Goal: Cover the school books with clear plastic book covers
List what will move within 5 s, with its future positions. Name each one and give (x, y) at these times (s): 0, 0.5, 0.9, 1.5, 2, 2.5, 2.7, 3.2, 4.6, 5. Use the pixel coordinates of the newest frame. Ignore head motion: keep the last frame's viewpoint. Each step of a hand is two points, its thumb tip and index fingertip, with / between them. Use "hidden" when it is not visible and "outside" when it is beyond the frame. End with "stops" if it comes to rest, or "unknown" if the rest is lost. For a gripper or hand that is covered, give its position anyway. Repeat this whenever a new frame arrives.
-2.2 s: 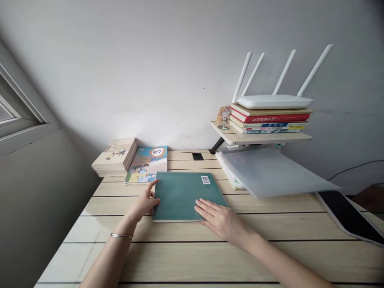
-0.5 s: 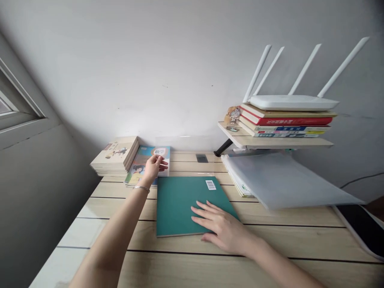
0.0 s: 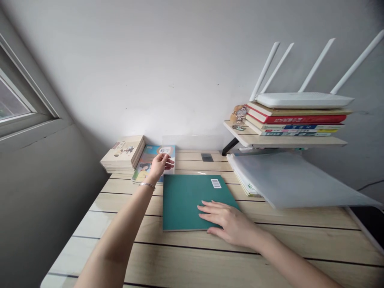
green paperback book: (197, 201) (197, 201) (198, 201) (199, 190) (199, 189) (199, 190) (199, 190) (200, 216) (199, 218) (199, 221)
clear plastic book cover: (192, 156) (192, 156) (193, 156) (199, 150) (199, 148) (200, 150) (199, 151) (197, 161) stops
left hand: (170, 153)/(169, 158) (170, 154)/(169, 159) (169, 156)/(169, 161) (167, 156)/(168, 164) (174, 156)/(173, 151) (174, 156)/(173, 153) (173, 158)/(172, 154) (168, 170)/(167, 167) (160, 164)/(162, 167) (163, 167)/(164, 167)
right hand: (209, 231)/(198, 217) (211, 229)/(199, 220) (215, 200)/(205, 200) (207, 150)/(205, 150) (228, 174)/(231, 170) (224, 204)/(232, 204) (223, 206)/(231, 204) (237, 229)/(244, 230) (213, 177)/(215, 170) (181, 190)/(179, 171)

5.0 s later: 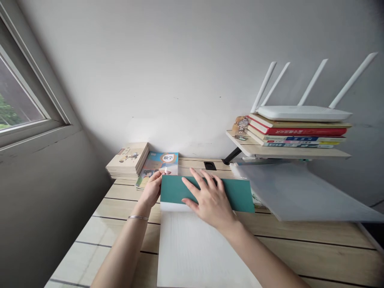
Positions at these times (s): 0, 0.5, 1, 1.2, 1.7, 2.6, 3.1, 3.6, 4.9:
green paperback book: (203, 230) (205, 238) (205, 243) (205, 243) (204, 243) (204, 237) (205, 233) stops
clear plastic book cover: (198, 170) (200, 178) (200, 179) (199, 179) (197, 185) (200, 176) (200, 173) (200, 173) (196, 174)
left hand: (167, 174)/(168, 174) (168, 174)/(174, 170) (169, 176)/(173, 176) (166, 174)/(171, 174) (171, 180)/(171, 180) (174, 190)/(171, 181) (173, 188)/(170, 180) (171, 188)/(169, 182) (174, 190)/(168, 181)
right hand: (185, 197)/(183, 179) (179, 222)/(176, 198) (178, 225)/(175, 202) (179, 222)/(175, 201) (180, 217)/(177, 197) (187, 211)/(186, 192) (228, 181)/(227, 171) (230, 187)/(228, 187) (227, 188)/(228, 187)

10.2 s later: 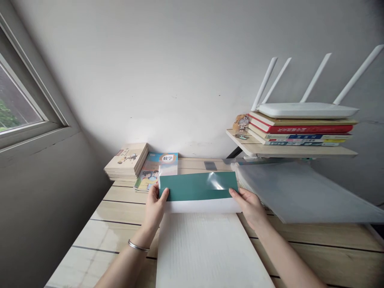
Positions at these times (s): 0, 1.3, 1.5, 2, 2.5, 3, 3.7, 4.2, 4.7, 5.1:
left hand: (167, 188)/(164, 186) (163, 189)/(159, 198) (164, 188)/(161, 194) (162, 189)/(158, 197) (163, 187)/(159, 194) (167, 189)/(159, 184) (174, 192)/(169, 187) (173, 191)/(168, 187) (174, 194)/(167, 182) (175, 196)/(170, 183)
right hand: (229, 189)/(229, 194) (230, 188)/(234, 198) (232, 189)/(231, 194) (229, 188)/(227, 193) (231, 191)/(231, 196) (229, 190)/(229, 193) (229, 192)/(225, 188) (226, 201)/(223, 189) (225, 192)/(224, 188) (226, 193)/(224, 189)

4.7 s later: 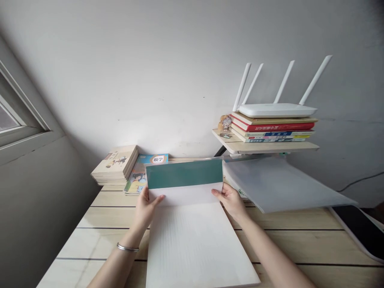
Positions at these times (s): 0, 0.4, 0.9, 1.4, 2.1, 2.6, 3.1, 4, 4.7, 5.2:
green paperback book: (191, 222) (192, 224) (193, 225) (191, 223) (192, 225) (192, 226) (191, 228) (191, 227) (192, 249) (193, 245)
clear plastic book cover: (185, 174) (187, 174) (187, 173) (186, 172) (188, 176) (186, 175) (183, 177) (187, 177) (192, 249) (193, 245)
left hand: (164, 195)/(157, 184) (165, 197)/(160, 184) (163, 196)/(159, 190) (163, 195)/(159, 187) (160, 192)/(157, 186) (160, 174)/(156, 163) (160, 168)/(158, 166) (161, 164)/(159, 167) outside outside/(180, 278)
right hand: (212, 190)/(212, 186) (212, 190)/(211, 187) (213, 189)/(213, 186) (217, 185)/(220, 192) (219, 191)/(222, 187) (218, 184)/(224, 188) (200, 160)/(205, 151) (215, 159)/(215, 165) outside/(250, 283) outside/(226, 281)

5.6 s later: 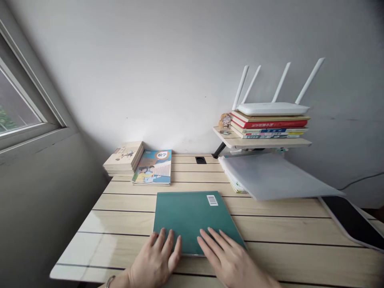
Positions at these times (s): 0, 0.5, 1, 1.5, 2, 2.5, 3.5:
green paperback book: (194, 222) (214, 176) (197, 183) (195, 178) (193, 176) stops
clear plastic book cover: (194, 222) (214, 176) (197, 183) (195, 178) (193, 176) stops
left hand: (172, 256)/(180, 240) (159, 180)/(145, 161) (184, 175)/(180, 179) (183, 190)/(181, 179) (183, 198)/(186, 188) (175, 190)/(176, 191) (178, 197)/(179, 199)
right hand: (213, 259)/(198, 240) (232, 186)/(232, 174) (208, 170)/(207, 175) (210, 172)/(208, 175) (208, 176)/(205, 175) (218, 182)/(214, 181) (206, 198)/(202, 199)

